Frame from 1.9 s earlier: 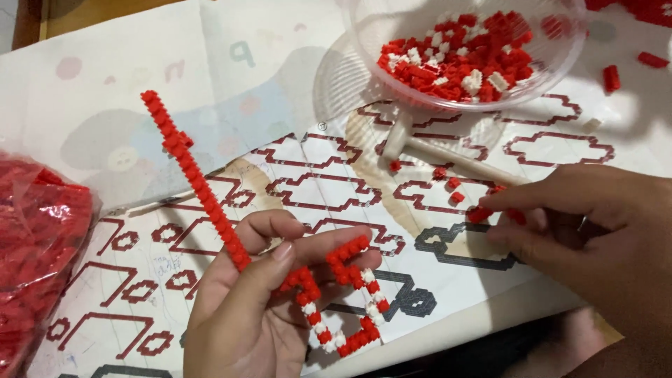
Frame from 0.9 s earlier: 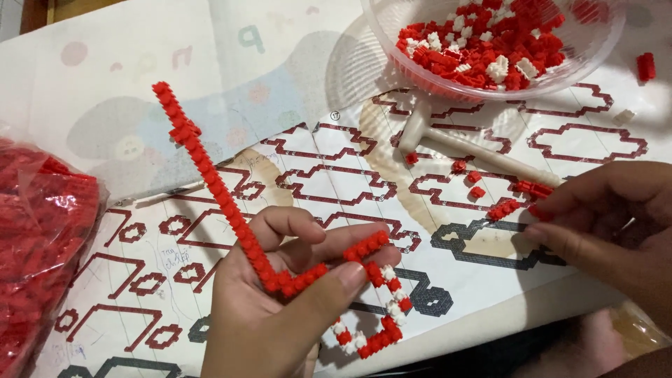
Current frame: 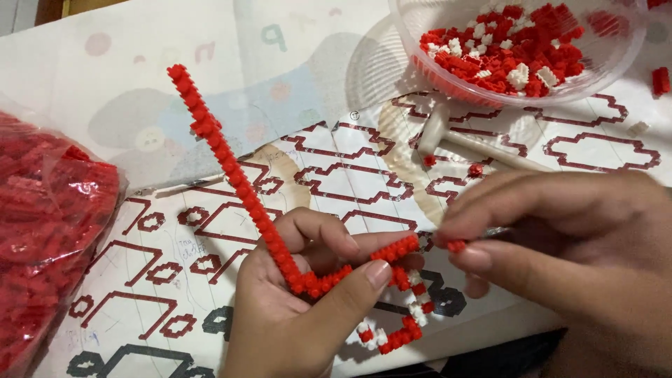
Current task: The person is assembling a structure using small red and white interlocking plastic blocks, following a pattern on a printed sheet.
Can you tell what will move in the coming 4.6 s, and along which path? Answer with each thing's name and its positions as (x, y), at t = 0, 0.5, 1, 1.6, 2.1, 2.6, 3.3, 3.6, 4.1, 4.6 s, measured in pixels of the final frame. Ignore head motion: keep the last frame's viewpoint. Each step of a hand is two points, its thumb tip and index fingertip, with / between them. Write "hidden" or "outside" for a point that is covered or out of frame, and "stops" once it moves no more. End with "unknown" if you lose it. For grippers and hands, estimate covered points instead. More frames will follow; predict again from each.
red and white block structure: (313, 286) (313, 286) (315, 287) (317, 289) (316, 290) (311, 288) (301, 286) (293, 284) (292, 279) (308, 287)
small red block: (456, 246) (431, 230) (431, 237) (427, 237) (426, 237) (417, 237) (408, 226) (401, 224) (403, 224) (411, 227)
left hand: (383, 265)/(351, 258) (384, 267)/(355, 262) (384, 269)/(358, 262) (390, 269)/(361, 261) (390, 270)/(361, 265) (381, 270)/(328, 282) (373, 264)/(327, 268) (359, 259)/(325, 262) (344, 262)/(326, 254) (387, 278)/(338, 258)
right hand: (460, 264)/(448, 234) (439, 235)/(427, 211) (436, 243)/(424, 221) (436, 244)/(421, 226) (429, 245)/(422, 227) (419, 244)/(414, 230) (585, 219)/(571, 198) (534, 235)/(530, 203) (517, 218)/(514, 205) (527, 218)/(530, 208)

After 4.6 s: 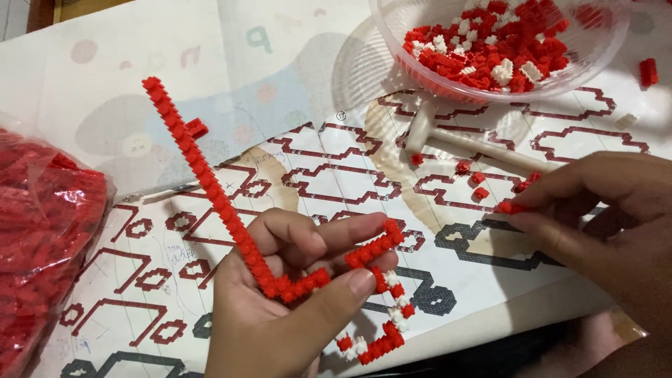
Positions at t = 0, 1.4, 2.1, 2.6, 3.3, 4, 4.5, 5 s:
long red ridged block: (510, 208) (474, 191) (500, 210) stops
left hand: (368, 278)/(319, 260) (362, 269)/(328, 258) (352, 251)/(333, 243) (358, 255)/(339, 243) (351, 256)/(339, 250) (347, 257)/(342, 249) (344, 256)/(338, 248) (352, 254)/(345, 243)
right hand: (514, 213)/(517, 203) (468, 210)/(472, 163) (520, 196)/(527, 164) (476, 15)/(534, 61) (494, 7)/(502, 36) (456, 47)/(446, 59) (497, 18)/(498, 20) (482, 31)/(470, 38)

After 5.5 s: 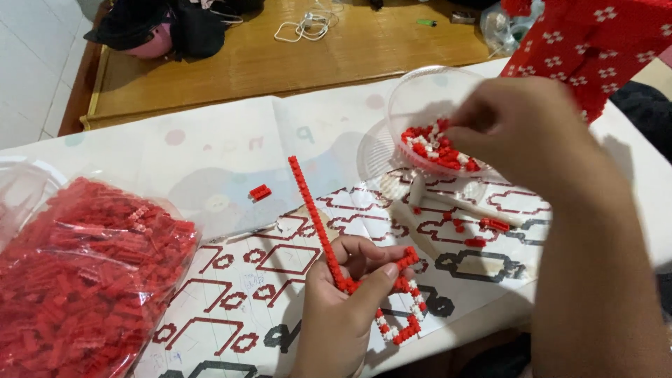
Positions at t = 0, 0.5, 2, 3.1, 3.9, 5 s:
small red block: (445, 126) (437, 251) (426, 257) (413, 262) (428, 250) (420, 254)
left hand: (392, 265)/(385, 262) (399, 267)/(381, 264) (409, 274)/(383, 264) (401, 273)/(370, 269) (404, 272)/(378, 262) (404, 272)/(373, 270)
right hand: (454, 133)/(460, 133) (438, 262)/(435, 242) (428, 253)/(427, 251) (413, 259)/(420, 251) (432, 232)/(416, 236) (422, 257)/(417, 254)

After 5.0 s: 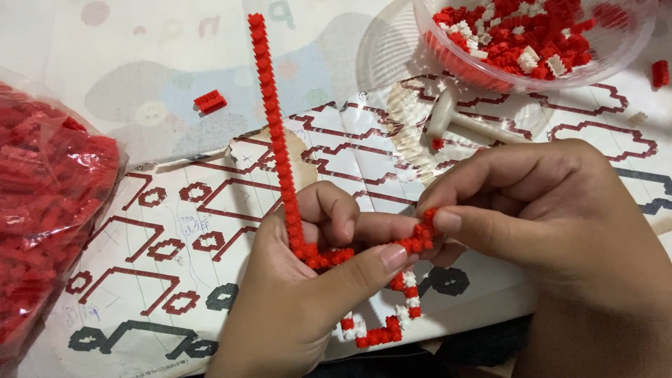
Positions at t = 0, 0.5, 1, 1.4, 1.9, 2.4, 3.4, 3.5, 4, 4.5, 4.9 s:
red and white block structure: (323, 259) (326, 261) (311, 250) (316, 248) (308, 244) (300, 244) (299, 245) (302, 252) (296, 264) (278, 243) (293, 229)
small red block: (430, 216) (432, 207) (414, 188) (414, 188) (415, 190) (403, 184) (417, 204) (426, 211) hidden hidden hidden
small red block: hidden hidden hidden hidden hidden (497, 176) (484, 176) (464, 199) (427, 201) (446, 213) (446, 227)
left hand: (399, 247)/(351, 240) (398, 246)/(356, 236) (374, 227)/(344, 223) (375, 225)/(344, 223) (365, 223)/(345, 220) (347, 228)/(341, 211) (390, 247)/(373, 213) (397, 252)/(380, 221) (400, 254)/(378, 226) (319, 238)/(289, 171) (300, 234)/(299, 181)
right hand: (434, 221)/(426, 215) (438, 210)/(430, 205) (601, 123)/(553, 134) (568, 132)/(525, 139) (559, 137)/(517, 145) (599, 139)/(569, 136) (487, 181)/(492, 161) (474, 206)/(462, 181) (437, 196)/(428, 186) (438, 220)/(430, 205) (437, 236)/(432, 224)

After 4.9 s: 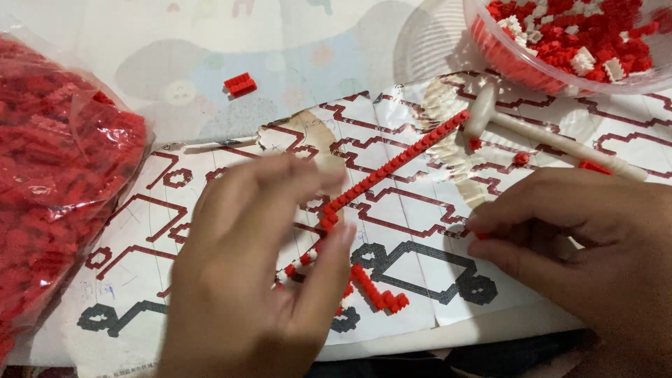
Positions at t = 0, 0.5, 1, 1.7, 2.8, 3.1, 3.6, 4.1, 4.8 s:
red and white block structure: (330, 224) (329, 207) (344, 195) (347, 192) (347, 192) (348, 192) (349, 193) (345, 203) (352, 207)
small red block: (481, 234) (469, 233) (467, 241) (443, 256) (440, 257) (439, 257) (435, 258) hidden hidden
left hand: (337, 229)/(340, 174) (399, 300)/(381, 297) (424, 269)/(398, 275) (434, 270)/(402, 274) (431, 273)/(407, 271) (430, 274)/(407, 273) (426, 274)/(412, 271) (425, 258)/(440, 248) (446, 245)/(446, 251)
right hand: (471, 243)/(468, 230) (465, 238)/(455, 227) (462, 255)/(453, 219) (451, 255)/(442, 250) (451, 251)/(440, 250) (453, 252)/(443, 251) (449, 254)/(435, 254) (496, 275)/(501, 272) (484, 266)/(488, 266)

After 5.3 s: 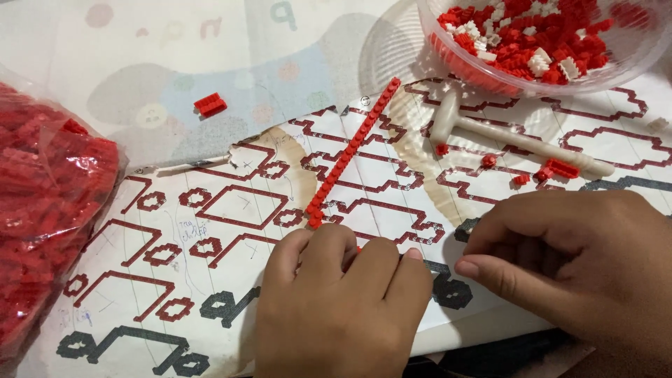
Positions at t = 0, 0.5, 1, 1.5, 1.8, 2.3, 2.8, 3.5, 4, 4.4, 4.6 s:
red and white block structure: (315, 220) (315, 216) (326, 227) (326, 227) (326, 227) (326, 227) (326, 227) (318, 214) (327, 201) (330, 195) (330, 195)
left hand: (404, 240)/(399, 277) (398, 281)/(412, 253) (310, 224)/(334, 200) (301, 230)/(317, 196) (305, 227)/(319, 197) (316, 229)/(330, 200) (322, 226)/(330, 201) (380, 262)/(391, 266) (404, 262)/(404, 266) (406, 261)/(387, 284) (403, 261)/(387, 284)
right hand: (461, 265)/(467, 272) (460, 259)/(468, 268) (466, 258)/(467, 270) (469, 256)/(468, 264) (468, 257)/(467, 262) (465, 259)/(463, 260) (466, 261)/(464, 258) (478, 287)/(448, 249) (468, 281)/(423, 228) (470, 275)/(423, 223) (470, 274)/(427, 224)

